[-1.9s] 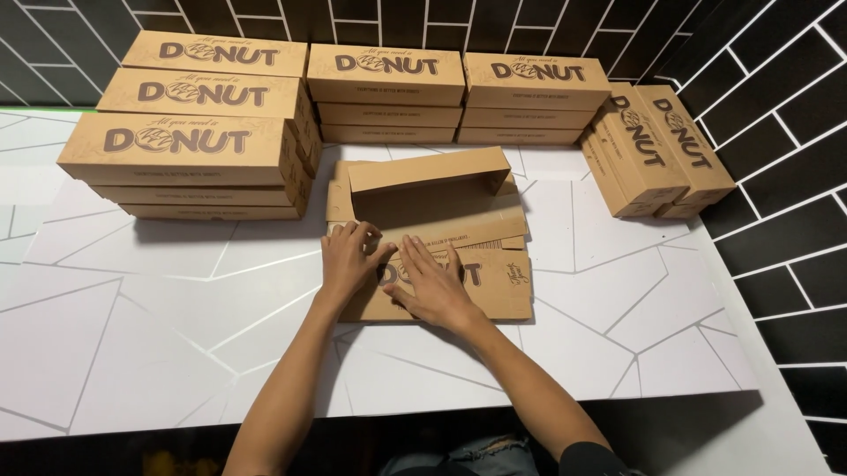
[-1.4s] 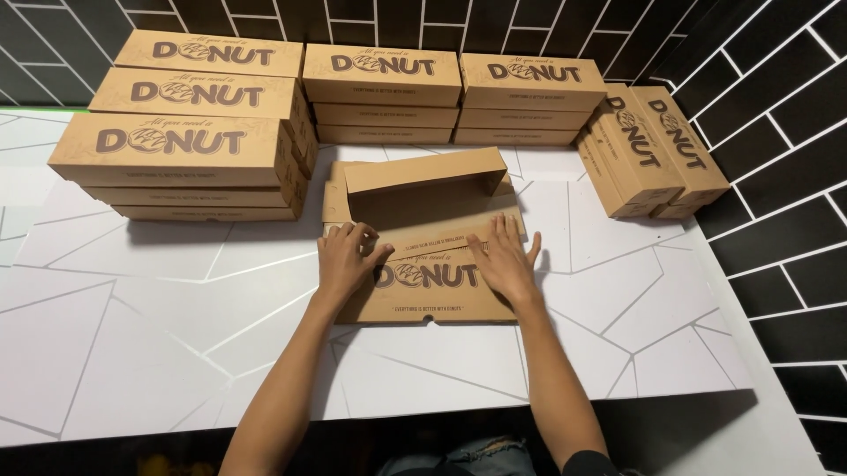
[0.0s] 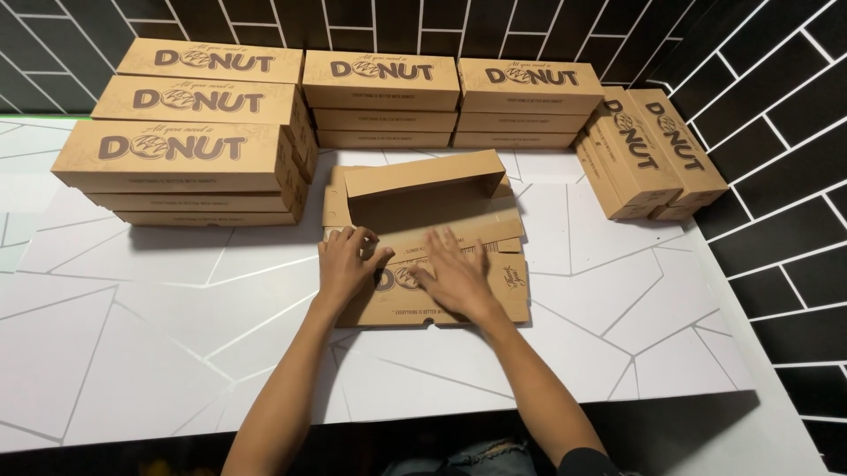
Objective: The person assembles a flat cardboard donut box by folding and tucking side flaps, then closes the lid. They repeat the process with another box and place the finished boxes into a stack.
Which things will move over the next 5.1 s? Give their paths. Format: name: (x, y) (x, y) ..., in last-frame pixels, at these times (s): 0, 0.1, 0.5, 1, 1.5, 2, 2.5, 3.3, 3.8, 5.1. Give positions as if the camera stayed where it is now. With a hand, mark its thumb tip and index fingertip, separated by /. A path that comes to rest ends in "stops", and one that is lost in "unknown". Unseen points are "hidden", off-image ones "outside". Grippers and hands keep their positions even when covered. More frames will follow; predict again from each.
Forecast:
right hand: (408, 263)/(425, 238) (438, 243)/(458, 227) (433, 245)/(456, 228) (443, 241)/(465, 226) (380, 284)/(396, 251) (450, 242)/(473, 224) (456, 237)/(479, 223) (470, 232)/(495, 221) (405, 265)/(418, 240) (400, 264)/(419, 242)

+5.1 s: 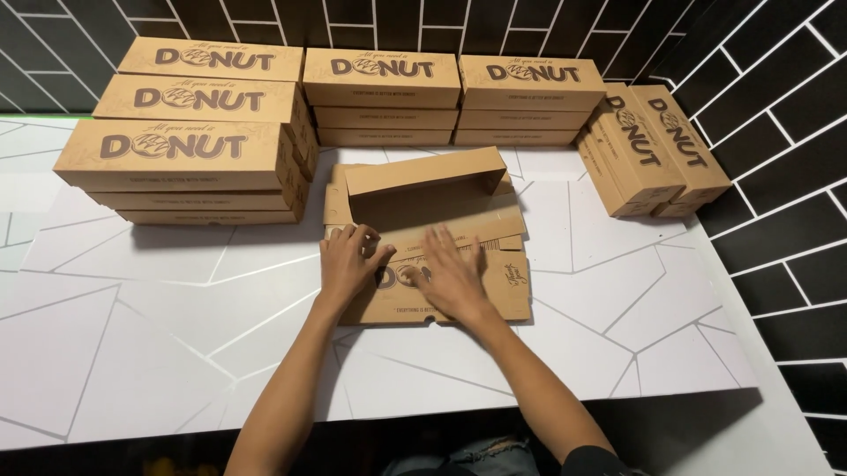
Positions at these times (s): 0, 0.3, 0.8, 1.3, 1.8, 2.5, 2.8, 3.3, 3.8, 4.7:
brown cardboard donut box: (427, 206) (426, 207) (427, 206) (426, 207) (426, 207) (428, 207) (427, 207) (429, 206) (428, 212) (428, 237)
left hand: (392, 248)/(376, 240) (390, 247)/(375, 239) (391, 248)/(376, 240) (390, 248)/(375, 240) (390, 247)/(375, 240) (391, 249)/(375, 240) (391, 248)/(375, 240) (391, 248)/(375, 240) (337, 238)/(322, 247) (360, 261)/(366, 253)
right hand: (401, 262)/(420, 240) (422, 251)/(442, 231) (390, 269)/(407, 245) (472, 232)/(494, 218) (416, 253)/(432, 232) (383, 278)/(397, 247) (456, 236)/(478, 220) (377, 280)/(395, 246) (420, 258)/(419, 237) (406, 290)/(409, 279)

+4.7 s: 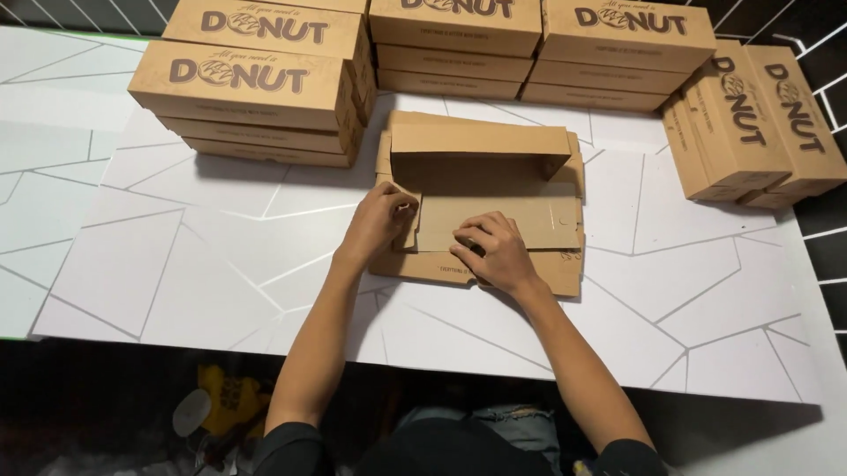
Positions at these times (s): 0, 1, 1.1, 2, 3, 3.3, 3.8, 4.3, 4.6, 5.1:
brown cardboard donut box: (482, 196) (493, 202) (494, 197) (490, 204) (486, 205) (487, 204) (488, 202) (488, 201) (494, 195) (500, 189)
left hand: (408, 213)/(415, 205) (423, 209)/(419, 198) (422, 207)/(417, 198) (417, 220)/(407, 198) (416, 222)/(413, 202) (416, 228)/(414, 210) (417, 230)/(416, 208) (415, 235)/(404, 206) (401, 218)/(399, 200) (406, 212)/(409, 207)
right hand: (451, 248)/(456, 237) (409, 260)/(406, 243) (423, 258)/(417, 237) (555, 241)/(587, 229) (526, 257)/(537, 232) (528, 251)/(541, 228) (527, 249)/(542, 228) (564, 247)/(578, 231) (580, 235)/(585, 231) (481, 256)/(489, 233)

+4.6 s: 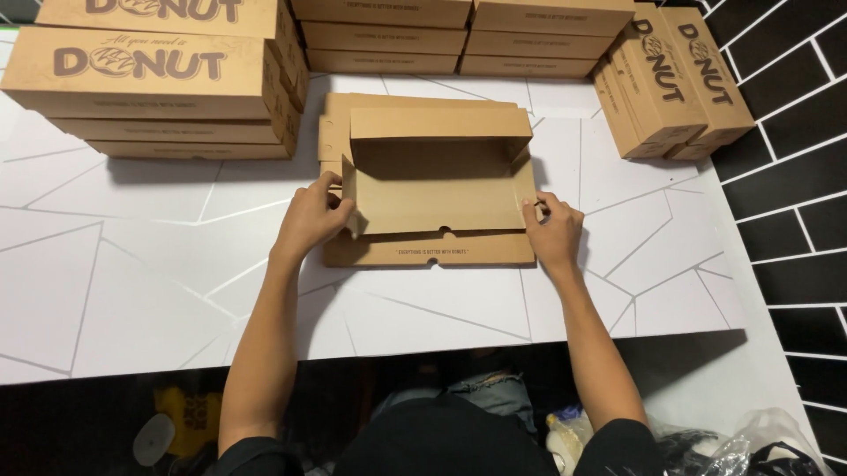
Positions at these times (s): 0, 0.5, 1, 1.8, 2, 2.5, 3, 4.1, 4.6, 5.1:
brown cardboard donut box: (441, 172) (446, 165) (443, 164) (443, 166) (443, 164) (442, 156) (446, 152) stops
left hand: (349, 205)/(344, 187) (353, 199)/(356, 193) (344, 198)/(329, 175) (356, 213)/(348, 198) (366, 219)/(356, 197) (358, 192)/(324, 177) (364, 191)/(341, 180) (354, 202)/(341, 180) (360, 201)/(340, 182) (364, 203)/(342, 183)
right hand: (528, 204)/(532, 199) (435, 235)/(440, 211) (520, 213)/(535, 209) (532, 211)/(535, 211) (531, 203)/(534, 205) (524, 179)/(547, 185) (365, 214)/(362, 175) (369, 211)/(365, 183) stops

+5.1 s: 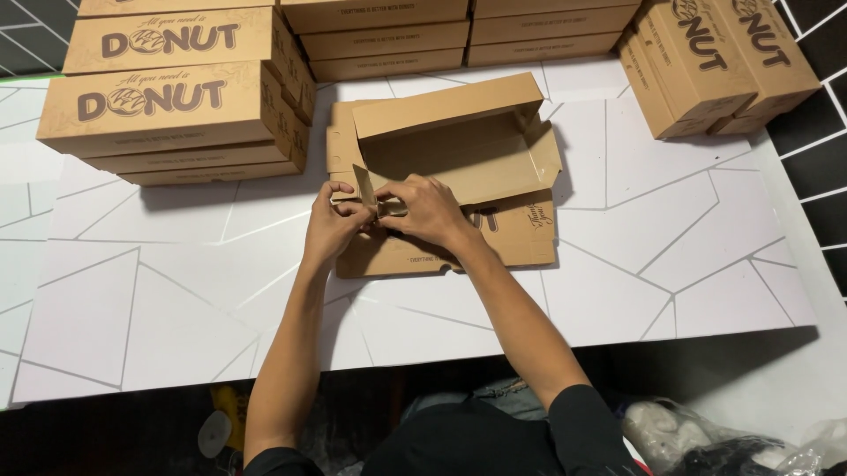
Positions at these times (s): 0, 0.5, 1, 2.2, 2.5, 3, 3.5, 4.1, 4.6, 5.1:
brown cardboard donut box: (455, 148) (456, 148) (453, 148) (442, 145) (442, 144) (441, 144) (440, 142) (441, 142) (434, 152) (440, 188)
left hand: (374, 213)/(353, 194) (378, 207)/(374, 197) (378, 210)/(370, 187) (530, 193)/(538, 168) (528, 190)/(533, 167) (525, 191)/(524, 164) (523, 188)/(524, 165) (523, 189)/(522, 157) (493, 234)/(503, 225) (440, 292)/(449, 289)
right hand: (381, 225)/(379, 197) (381, 218)/(384, 195) (380, 224)/(380, 195) (544, 178)/(542, 163) (544, 172)/(551, 154) (546, 170)/(552, 156) (535, 170)/(533, 166) (526, 169)/(532, 167) (572, 143)/(570, 150) (465, 171)/(487, 137)

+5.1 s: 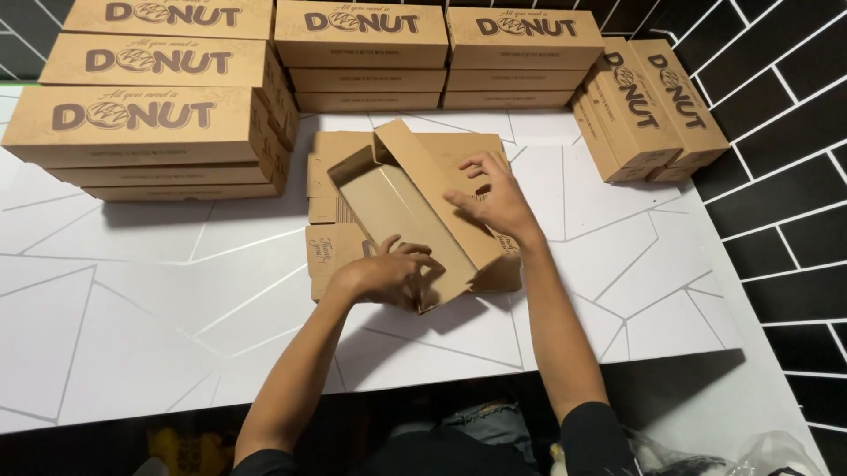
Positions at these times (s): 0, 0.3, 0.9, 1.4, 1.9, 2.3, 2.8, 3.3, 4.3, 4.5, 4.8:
brown cardboard donut box: (417, 212) (442, 199) (430, 159) (429, 170) (432, 183) (430, 184) (432, 192) stops
left hand: (414, 311)/(422, 309) (404, 283)/(431, 221) (350, 172)/(344, 165) (335, 176)/(334, 168) (339, 181)/(335, 173) (334, 183)/(344, 161) (338, 196)/(349, 157) (340, 208)/(351, 167) (347, 199)/(352, 179) (345, 203)/(352, 181) (345, 207)/(353, 184)
right hand: (442, 197)/(461, 168) (452, 182)/(475, 139) (454, 193)/(467, 214) (502, 169)/(523, 158) (515, 166)/(520, 159) (526, 173)/(517, 174) (524, 183)/(519, 149) (524, 201)/(512, 168) (511, 198)/(507, 179) (507, 195)/(508, 182) (504, 197)/(508, 182)

